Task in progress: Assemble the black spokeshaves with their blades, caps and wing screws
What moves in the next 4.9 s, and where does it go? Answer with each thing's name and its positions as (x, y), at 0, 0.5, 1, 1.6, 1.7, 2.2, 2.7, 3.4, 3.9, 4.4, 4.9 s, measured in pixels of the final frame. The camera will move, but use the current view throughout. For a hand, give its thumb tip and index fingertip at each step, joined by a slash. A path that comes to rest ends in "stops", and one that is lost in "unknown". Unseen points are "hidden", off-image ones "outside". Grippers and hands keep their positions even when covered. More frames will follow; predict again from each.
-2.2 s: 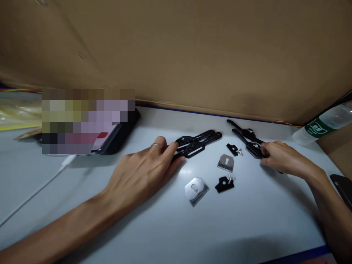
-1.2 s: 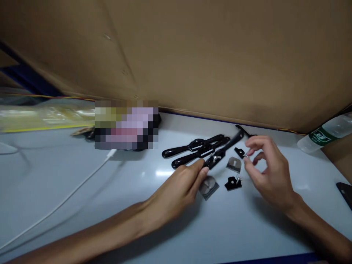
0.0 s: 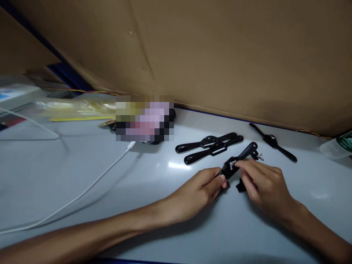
black spokeshave body: (231, 166) (230, 167) (230, 167) (231, 168) (230, 168) (230, 169) (231, 169) (216, 155) (218, 157) stops
black spokeshave body: (271, 140) (271, 140) (271, 140) (271, 140) (271, 140) (271, 140) (271, 140) (271, 140) (284, 148) (255, 166) (234, 164)
black cap plate: hidden hidden hidden hidden hidden hidden (234, 167) (265, 171) stops
silver wing screw: (233, 165) (232, 165) (232, 165) (233, 165) (233, 166) (234, 169) (235, 186) stops
silver wing screw: hidden hidden hidden hidden hidden hidden hidden (272, 139) (284, 144) (252, 163) (233, 165)
left hand: (233, 176)/(222, 189) (234, 177)/(223, 189) (234, 176)/(222, 189) (234, 176)/(223, 190) (234, 176)/(223, 189) (235, 176)/(222, 189) (228, 174)/(218, 188) (209, 162)/(199, 171) (209, 161)/(201, 166) (223, 173)/(226, 159) (228, 180)/(222, 190)
right hand: (244, 172)/(232, 169) (247, 171)/(232, 167) (248, 172)/(232, 170) (251, 171)/(234, 164) (250, 173)/(232, 168) (251, 171)/(234, 166) (244, 161)/(239, 164) (286, 151)/(284, 148) (288, 159)/(295, 161) (270, 167)/(263, 165) (249, 170)/(254, 175)

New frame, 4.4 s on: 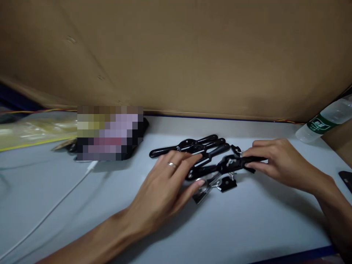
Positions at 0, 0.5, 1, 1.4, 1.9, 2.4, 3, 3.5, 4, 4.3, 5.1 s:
black spokeshave body: (230, 164) (209, 166) (205, 175) (202, 173) (205, 173) (205, 173) (203, 174) (204, 174) (204, 175) (205, 175) (200, 163)
black cap plate: hidden hidden hidden hidden hidden hidden hidden hidden (212, 173) (213, 173) (238, 154)
silver wing screw: (231, 161) (211, 166) (212, 171) (210, 171) (211, 170) (211, 171) (211, 172) (213, 172) hidden hidden hidden
left hand: (198, 177)/(202, 161) (205, 183)/(202, 193) (206, 186)/(203, 198) (208, 182)/(198, 197) (208, 183)/(197, 196) (209, 184)/(197, 198) (209, 184)/(197, 198) (208, 183)/(198, 198) (209, 185)/(199, 200) (208, 186)/(201, 200) (204, 175)/(193, 191)
right hand: (247, 161)/(241, 160) (224, 168)/(230, 173) (218, 173)/(218, 182) (222, 177)/(208, 173) (225, 173)/(213, 172) (223, 177)/(211, 178) (223, 175)/(209, 172) (220, 180)/(207, 177) (214, 174)/(215, 177) (215, 174)/(212, 172) (237, 154)/(240, 156)

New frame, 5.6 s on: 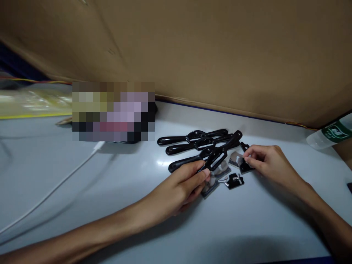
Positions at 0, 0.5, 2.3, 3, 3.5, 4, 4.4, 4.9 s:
black spokeshave body: (216, 159) (212, 155) (208, 138) (206, 144) (204, 141) (224, 163) (221, 144) (221, 171)
slotted steel blade: (246, 166) (248, 150) stops
black cap plate: (235, 181) (235, 181) (235, 181) (235, 181) (231, 185) (235, 158) stops
black cap plate: (248, 164) (254, 178) (254, 178) (254, 178) hidden hidden hidden hidden
silver wing screw: (225, 181) (225, 181) (225, 181) (225, 181) (224, 182) (224, 169) (224, 160) (224, 149)
left hand: (217, 170)/(203, 183) (208, 165)/(194, 176) (195, 142)/(185, 137) (191, 151)/(188, 153) (195, 149)/(192, 145) (216, 173)/(212, 179) (215, 158)/(212, 156) (218, 179)/(208, 183)
right hand: (246, 159)/(245, 164) (261, 142)/(264, 150) unknown

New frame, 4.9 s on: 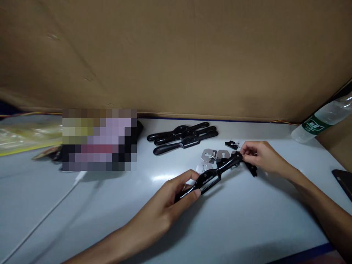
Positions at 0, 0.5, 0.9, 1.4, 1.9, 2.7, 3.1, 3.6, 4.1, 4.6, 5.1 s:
black spokeshave body: (208, 180) (215, 201) (212, 196) (212, 201) (211, 202) (215, 203) stops
slotted steel blade: (238, 153) (238, 153) (238, 153) (238, 153) (238, 153) (238, 153) (238, 154) (239, 155) (240, 155) (240, 152) (220, 177)
black cap plate: hidden (236, 158) (242, 158) (211, 195) (211, 198) (214, 197) stops
silver wing screw: (244, 181) (244, 181) (244, 181) (244, 181) (244, 181) (247, 146) hidden hidden hidden hidden (243, 143)
left hand: (206, 189)/(199, 193) (207, 205)/(204, 210) (205, 202)/(205, 200) (205, 209)/(205, 209) (204, 203)/(203, 213) (198, 199)/(202, 202) (199, 200)/(206, 202) (200, 200)/(200, 205) (199, 200)/(200, 204) (199, 200)/(200, 205) (196, 209)/(207, 199)
right hand: (244, 156)/(244, 158) (240, 154)/(229, 151) (241, 162)/(237, 159) (218, 188)/(217, 195) (216, 193)/(219, 201) (248, 144)/(250, 150) (240, 158)/(242, 151) (239, 160)/(242, 152) (240, 160)/(244, 152) (237, 157)/(238, 149) (231, 177)/(221, 176)

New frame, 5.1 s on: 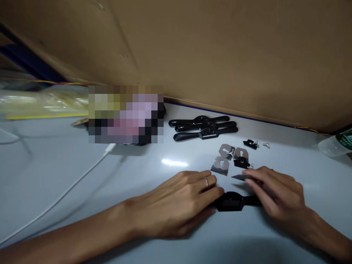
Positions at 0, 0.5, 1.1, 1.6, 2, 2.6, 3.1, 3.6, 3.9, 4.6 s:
black spokeshave body: (229, 202) (229, 202) (229, 202) (229, 202) (229, 202) (231, 198) (229, 195) stops
slotted steel blade: (241, 177) (238, 182) (238, 183) (235, 188) (233, 188) (232, 189) (230, 186) stops
left hand: (211, 204)/(223, 196) (210, 196)/(223, 194) (209, 201)/(231, 184) (210, 201)/(237, 180) (210, 198)/(233, 182) (214, 195)/(228, 182) (213, 192)/(227, 179) (212, 192)/(226, 180) (214, 192)/(226, 180) (215, 191)/(217, 190)
right hand: (252, 180)/(242, 176) (241, 180)/(235, 177) (239, 181)/(233, 180) (239, 187)/(230, 185) (242, 185)/(232, 179) (261, 200)/(237, 181) (251, 196)/(235, 179) (250, 195)/(236, 180) (252, 198)/(236, 181) (246, 191)/(240, 189)

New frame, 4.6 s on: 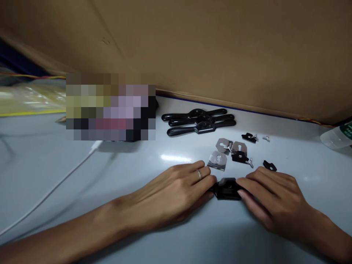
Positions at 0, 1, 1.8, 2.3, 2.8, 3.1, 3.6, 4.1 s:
left hand: (211, 188)/(214, 187) (211, 190)/(200, 197) stops
right hand: (244, 188)/(238, 185) (242, 182)/(231, 180) (231, 198)/(227, 180) (229, 199)/(227, 181) (229, 199)/(226, 184) (232, 192)/(227, 182) (233, 185)/(233, 181) (279, 142)/(278, 150)

